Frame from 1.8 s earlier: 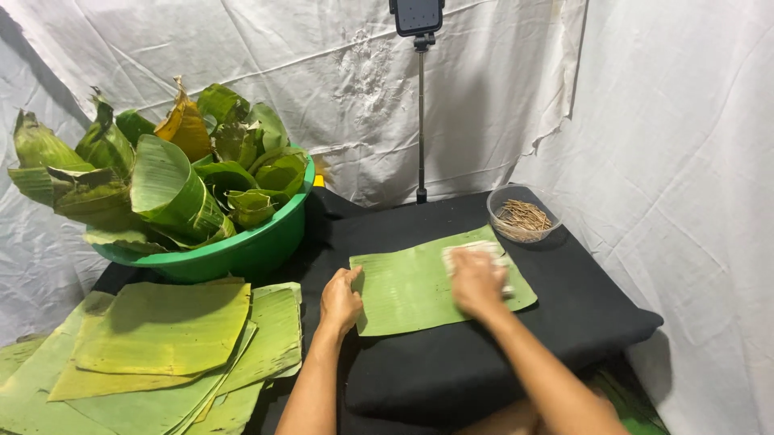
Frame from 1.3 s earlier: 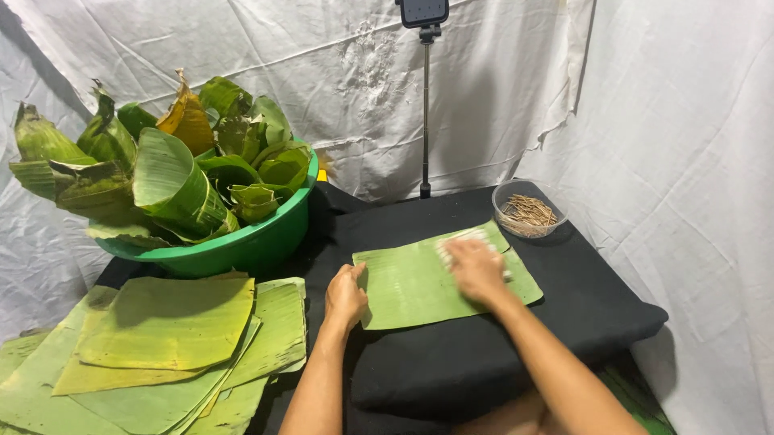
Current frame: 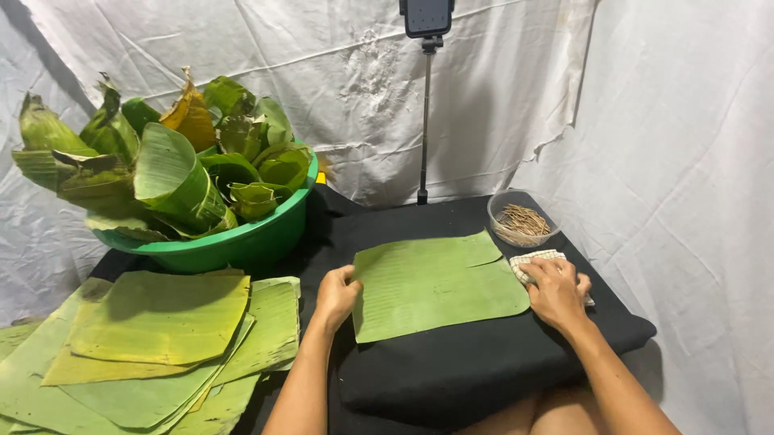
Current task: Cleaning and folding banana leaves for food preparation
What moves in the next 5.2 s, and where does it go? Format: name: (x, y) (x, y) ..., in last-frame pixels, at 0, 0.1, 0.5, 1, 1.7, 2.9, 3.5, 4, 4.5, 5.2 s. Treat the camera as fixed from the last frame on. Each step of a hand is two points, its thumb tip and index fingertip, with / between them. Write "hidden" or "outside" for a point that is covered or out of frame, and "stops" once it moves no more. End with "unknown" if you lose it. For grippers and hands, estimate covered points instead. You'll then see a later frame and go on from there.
rectangular green banana leaf with a split end: (438, 288) (434, 283) (423, 264) (452, 270) (440, 303) (447, 305) (439, 305) (446, 303) (443, 288) (438, 285)
white checkered cloth: (547, 274) (546, 275) (550, 285) (550, 285) (548, 261) (448, 277) (495, 280) (397, 295) (420, 268) (454, 263)
left hand: (358, 286)/(364, 277) (356, 281)/(370, 268) (343, 251)/(346, 241) (361, 281)/(366, 271) (350, 282)/(355, 274) (354, 295)/(363, 283) (351, 296)/(362, 282) (350, 290)/(362, 278) (352, 280)/(361, 268) (358, 293)/(358, 255)
right hand: (529, 287)/(520, 268) (519, 276)/(512, 259) (498, 257)/(500, 237) (507, 266)/(510, 255) (543, 270)/(521, 256) (431, 292)/(421, 272) (489, 299)/(469, 276) (395, 319)/(377, 300) (418, 284)/(400, 268) (442, 277)/(437, 260)

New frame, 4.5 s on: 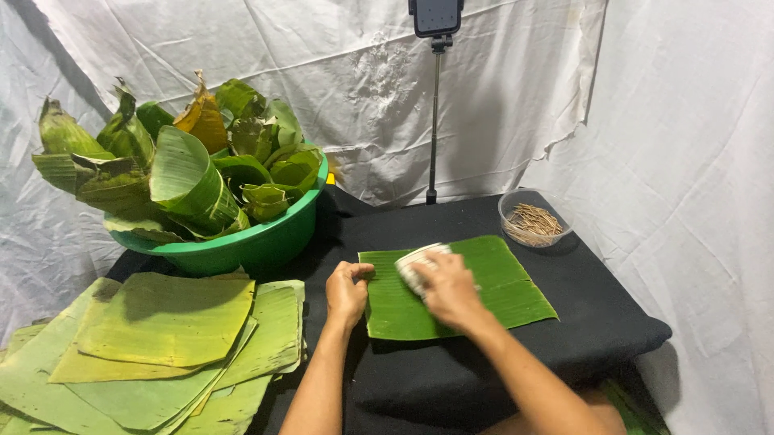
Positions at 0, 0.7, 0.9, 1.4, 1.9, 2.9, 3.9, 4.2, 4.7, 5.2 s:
rectangular green banana leaf with a split end: (455, 290) (449, 287) (452, 287) (447, 288) (446, 286) (430, 267) (433, 246) (443, 258) (439, 269) (443, 269)
white checkered cloth: (432, 269) (466, 264) (406, 278) (461, 269) (481, 274) (548, 281) (548, 281) (548, 281) (548, 281) (531, 249)
left hand: (363, 282)/(372, 270) (369, 295)/(369, 256) (370, 294)/(370, 257) (366, 294)/(366, 256) (365, 293)/(355, 245) (353, 247)/(341, 229) (367, 265)/(361, 256) (375, 271)/(373, 257) (372, 295)/(355, 255) (376, 296)/(357, 267)
right hand: (430, 286)/(411, 269) (454, 279)/(448, 262) (398, 300)/(383, 278) (450, 289)/(443, 268) (472, 296)/(461, 272) (505, 292)/(473, 269) (500, 230)/(508, 217) (493, 229)/(491, 216) (510, 212)/(511, 201) (528, 262)/(529, 239)

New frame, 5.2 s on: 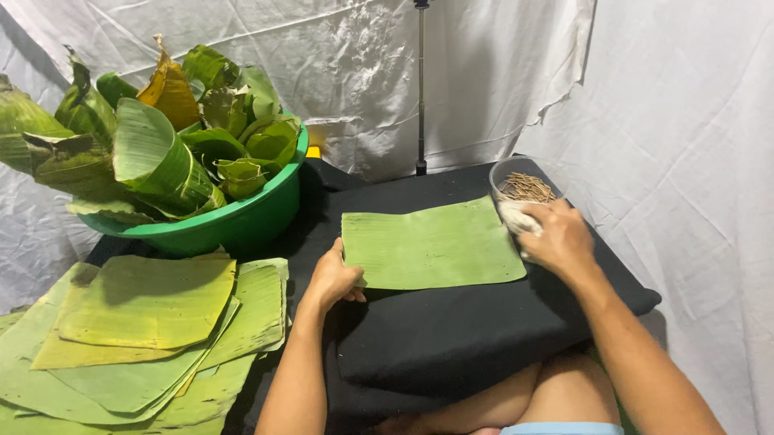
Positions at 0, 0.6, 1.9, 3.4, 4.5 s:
white checkered cloth: (525, 222) (446, 255) (449, 250) (470, 243) (454, 239)
left hand: (364, 277)/(344, 247) (362, 285)/(341, 255) (473, 268)/(454, 238) (478, 269)/(483, 244) (458, 250)/(462, 240)
right hand: (522, 236)/(523, 212) (491, 227)/(505, 221) (500, 216)/(499, 221) stops

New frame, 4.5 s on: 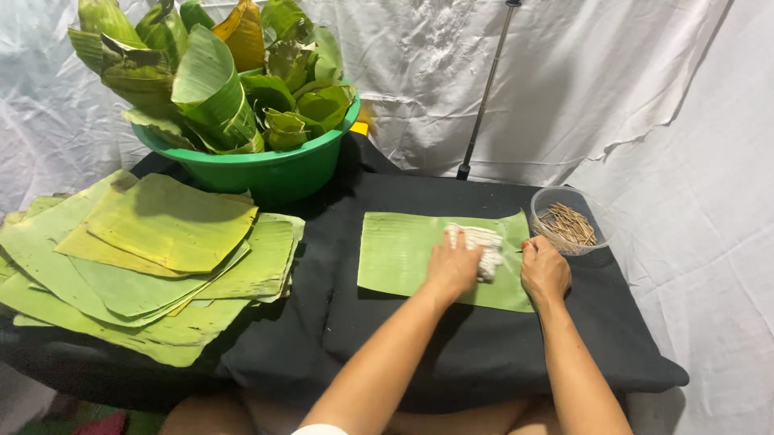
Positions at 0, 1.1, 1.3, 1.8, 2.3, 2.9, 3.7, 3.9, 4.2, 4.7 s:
white checkered cloth: (474, 250) (437, 229) (395, 228) (484, 264) (399, 248) (403, 261) (441, 225) (443, 222) (504, 233) (488, 271)
left hand: (474, 260)/(481, 251) (439, 239)/(442, 233) (398, 236)/(400, 231) (478, 286)/(493, 268) (397, 267)/(407, 247) (391, 283)/(405, 258) (433, 249)/(440, 232) (437, 244)/(443, 227) (486, 264)/(497, 244) (389, 265)/(383, 240)
right hand: (529, 246)/(525, 247) (527, 243)/(523, 245) (524, 244)/(520, 245) (520, 241)/(518, 244) (520, 242)/(517, 244) (520, 242)/(517, 244) (522, 242)/(519, 244) (522, 241)/(519, 243) (522, 239)/(519, 243) (513, 239)/(520, 234)

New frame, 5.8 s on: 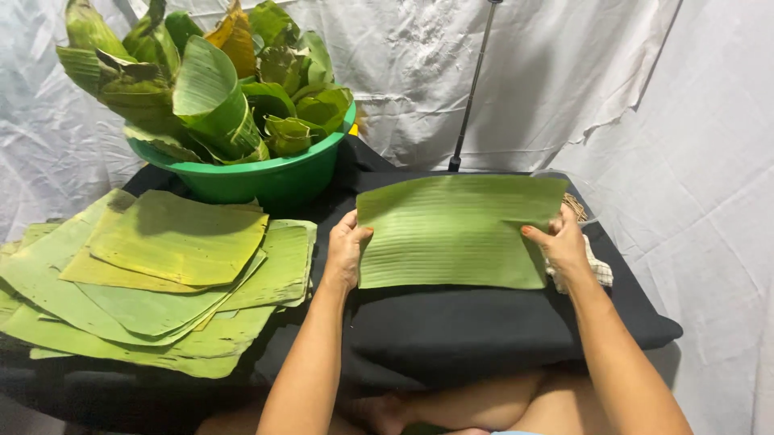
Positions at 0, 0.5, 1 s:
rectangular green banana leaf with a split end: (457, 232) (461, 232) (451, 277)
left hand: (372, 229)/(370, 206) (381, 233)/(386, 213) (415, 258)/(426, 245)
right hand: (523, 228)/(554, 200) (525, 227)/(529, 215) (499, 209)/(500, 202)

